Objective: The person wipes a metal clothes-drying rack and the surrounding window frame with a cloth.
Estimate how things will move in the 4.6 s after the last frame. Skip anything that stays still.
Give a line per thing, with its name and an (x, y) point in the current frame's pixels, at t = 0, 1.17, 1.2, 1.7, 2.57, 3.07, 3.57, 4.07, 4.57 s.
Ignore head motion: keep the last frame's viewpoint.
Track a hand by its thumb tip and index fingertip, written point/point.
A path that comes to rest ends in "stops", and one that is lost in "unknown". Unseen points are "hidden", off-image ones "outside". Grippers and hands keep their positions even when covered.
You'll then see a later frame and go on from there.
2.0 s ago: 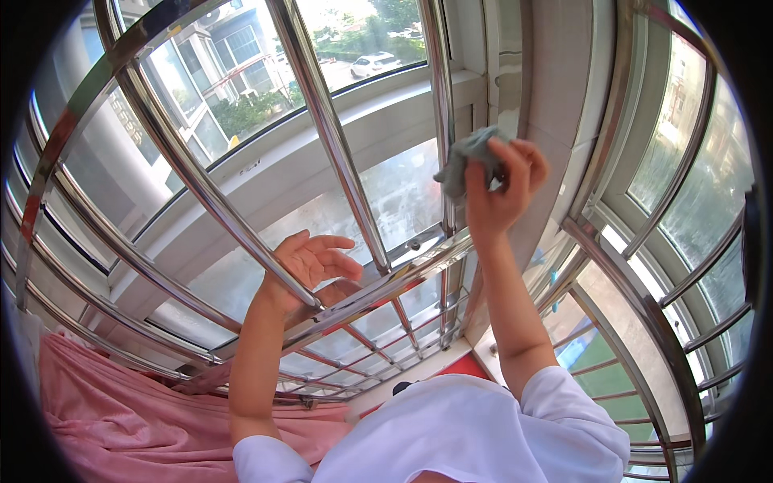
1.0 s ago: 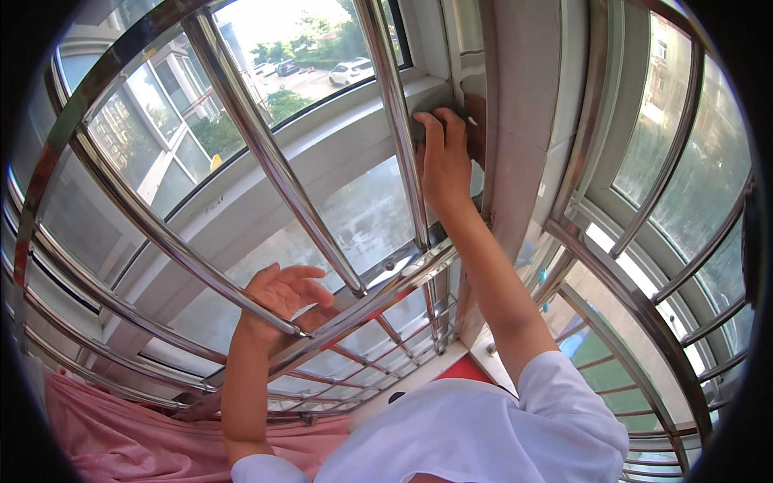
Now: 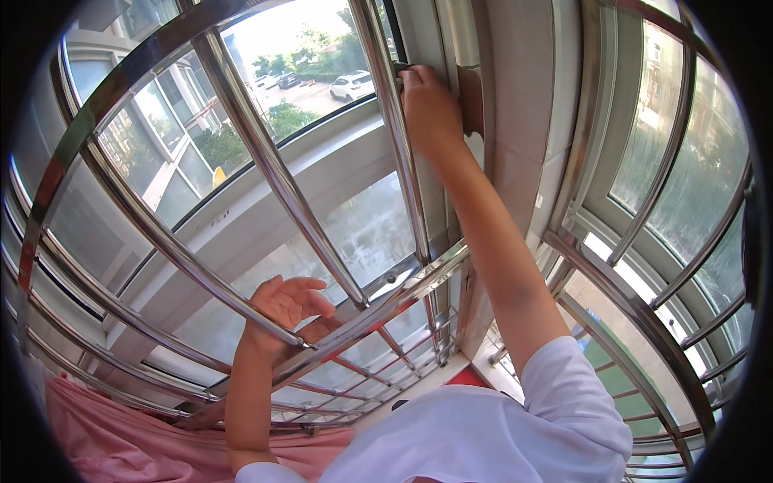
gray-green cloth: (405, 75) (381, 112) (375, 121) (367, 130) (389, 57) (402, 21) outside outside outside
left hand: (276, 276)/(322, 286) (275, 275)/(318, 284) (275, 275)/(318, 284) (275, 275)/(319, 282) (278, 276)/(323, 286) (277, 277)/(319, 287) (237, 312)/(212, 279) (161, 212)/(113, 182) (117, 164)/(143, 160)
right hand: (405, 89)/(404, 82) (386, 116)/(388, 101) (382, 120)/(383, 105) (371, 133)/(366, 114) (386, 26)/outside (380, 55)/(393, 21) outside outside outside

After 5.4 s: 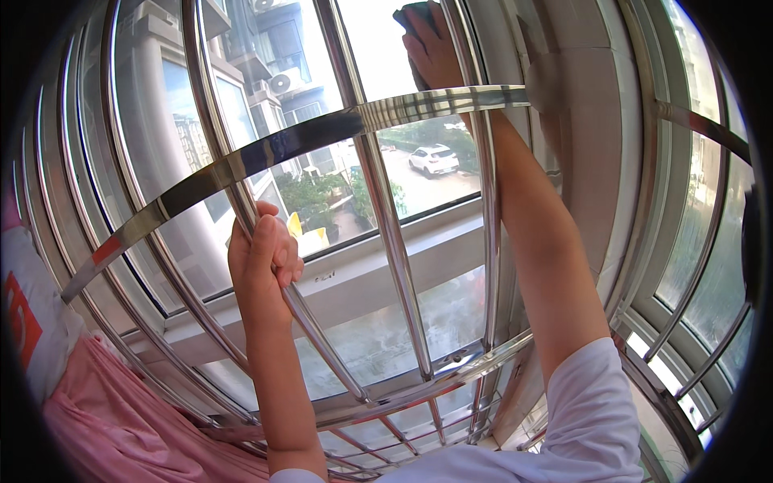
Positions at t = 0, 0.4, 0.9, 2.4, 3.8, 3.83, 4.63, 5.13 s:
gray-green cloth: (414, 27) (381, 93) (374, 89) (396, 152) (238, 195) (238, 193) (328, 254) (425, 204)
right hand: (407, 48)/(398, 27) (354, 96)/(341, 75) (365, 102)/(350, 77) (394, 172)/(396, 141) (267, 209)/(249, 199) (269, 203)/(251, 195) (341, 255)/(327, 248) (432, 213)/(424, 200)

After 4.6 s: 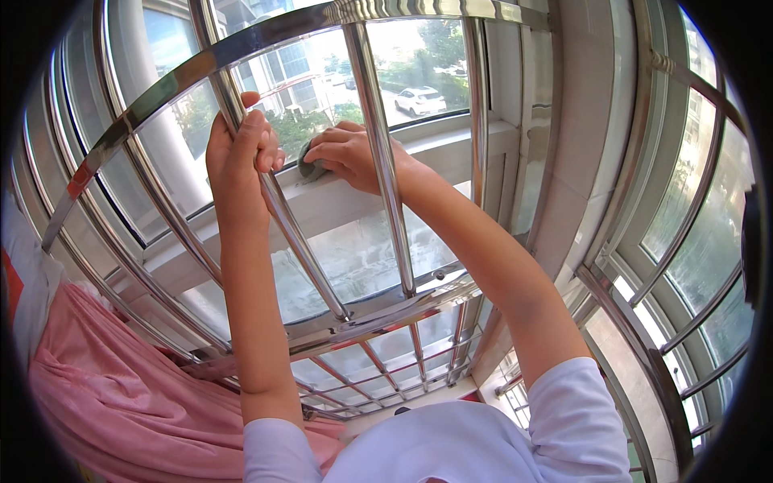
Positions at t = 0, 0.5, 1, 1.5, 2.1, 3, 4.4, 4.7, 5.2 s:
gray-green cloth: (312, 163) (414, 118) (370, 166) (144, 312) (140, 237) (119, 197) (156, 227) (240, 190) (189, 220)
left hand: (257, 108)/(260, 97) (259, 109)/(261, 96) (362, 259)/(295, 205) (152, 313)/(126, 326) (147, 253)/(136, 240) (114, 202)/(110, 206) (175, 236)/(173, 215) (233, 208)/(245, 190) (182, 237)/(181, 218)
right hand: (325, 164)/(312, 157) (420, 127)/(412, 114) (389, 179)/(379, 160) (294, 251)/(291, 201) (293, 241)/(295, 202) (294, 248)/(297, 206) (289, 249)/(289, 210) stops

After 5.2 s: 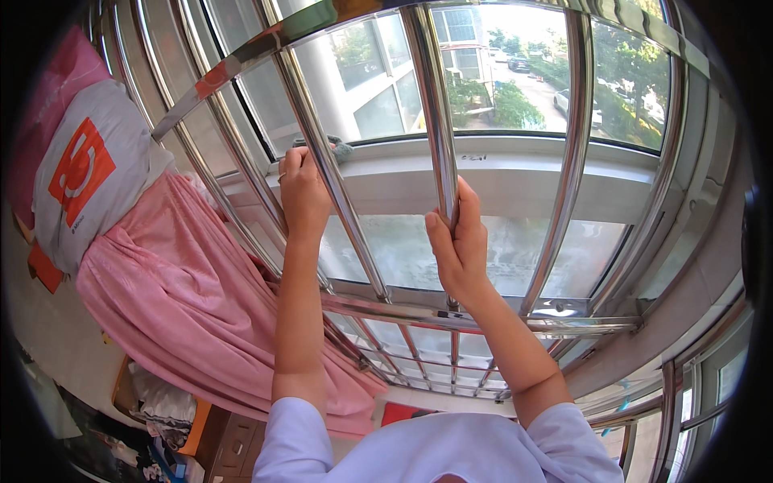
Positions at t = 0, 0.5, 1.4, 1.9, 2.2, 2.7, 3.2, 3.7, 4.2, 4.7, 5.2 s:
gray-green cloth: (331, 150) (379, 126) (409, 193) (365, 226) (382, 294) (284, 282) (261, 246) (197, 143) (169, 96) (174, 97) (206, 90)
left hand: (317, 164)/(322, 145) (384, 155)/(405, 124) (390, 194)/(409, 167) (375, 237)/(362, 219) (377, 305)/(375, 290) (268, 282)/(264, 269) (253, 247)/(241, 237) (190, 137)/(170, 133) (163, 99)/(162, 95) (166, 99)/(164, 101) (194, 68)/(211, 68)
right hand: (433, 218)/(445, 177) (436, 218)/(447, 175) (438, 216)/(453, 174) (437, 212)/(453, 171) (445, 206)/(462, 166) (446, 209)/(464, 168) (447, 211)/(466, 170) (445, 214)/(465, 174) stops

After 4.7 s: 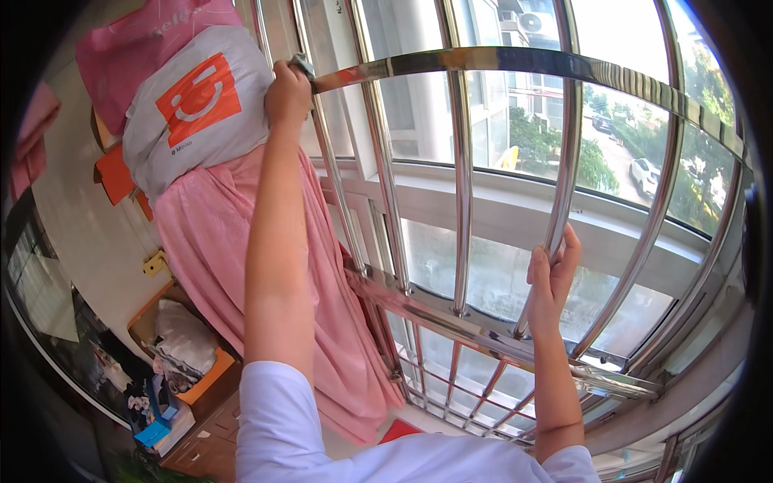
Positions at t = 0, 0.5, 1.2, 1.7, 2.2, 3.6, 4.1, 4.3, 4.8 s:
gray-green cloth: (301, 69) (343, 73) (373, 89) (401, 261) (357, 272) (401, 323) (372, 324) (380, 313) (378, 320)
left hand: (294, 68)/(289, 69) (339, 48)/(350, 54) (387, 113)/(389, 94) (406, 280)/(412, 266) (370, 291)/(364, 278) (413, 331)/(390, 315) (389, 331)/(363, 316) (394, 317)/(364, 311) (396, 323)/(373, 316)
right hand: (537, 250)/(558, 221) (538, 250)/(558, 221) (536, 249)/(556, 219) (539, 244)/(559, 215) (538, 239)/(557, 209) (527, 319)/(542, 284) (515, 324)/(553, 289) (518, 321)/(560, 290) (521, 320)/(559, 290)

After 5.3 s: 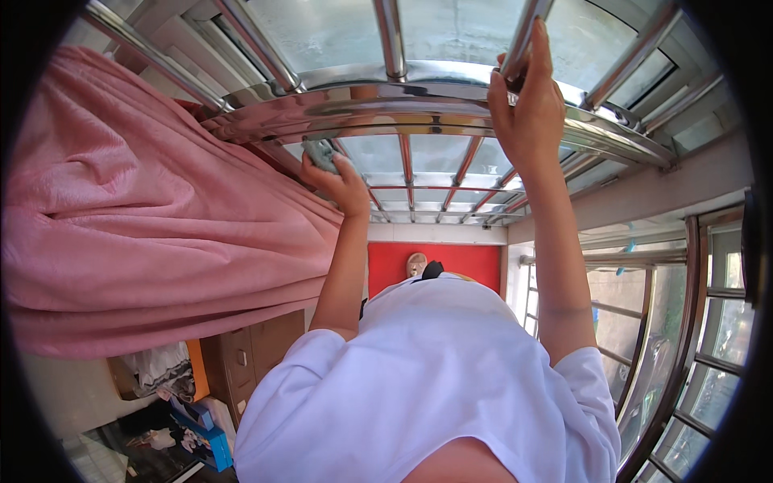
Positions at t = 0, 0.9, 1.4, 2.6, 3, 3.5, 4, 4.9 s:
gray-green cloth: (320, 155) (354, 129) (473, 143) (596, 146) (619, 155) (573, 185) (573, 156) (559, 183)
left hand: (336, 158)/(302, 155) (378, 135)/(339, 121) (469, 182)/(487, 140) (589, 109)/(634, 107) (613, 57)/(587, 9) (612, 54)/(603, 23) stops
right hand: (497, 74)/(537, 25) (487, 100)/(499, 58) (484, 156)/(482, 137) (588, 148)/(618, 150) (602, 155)/(628, 154) (570, 185)/(578, 188) (559, 150)/(586, 154) (544, 198)/(550, 177)

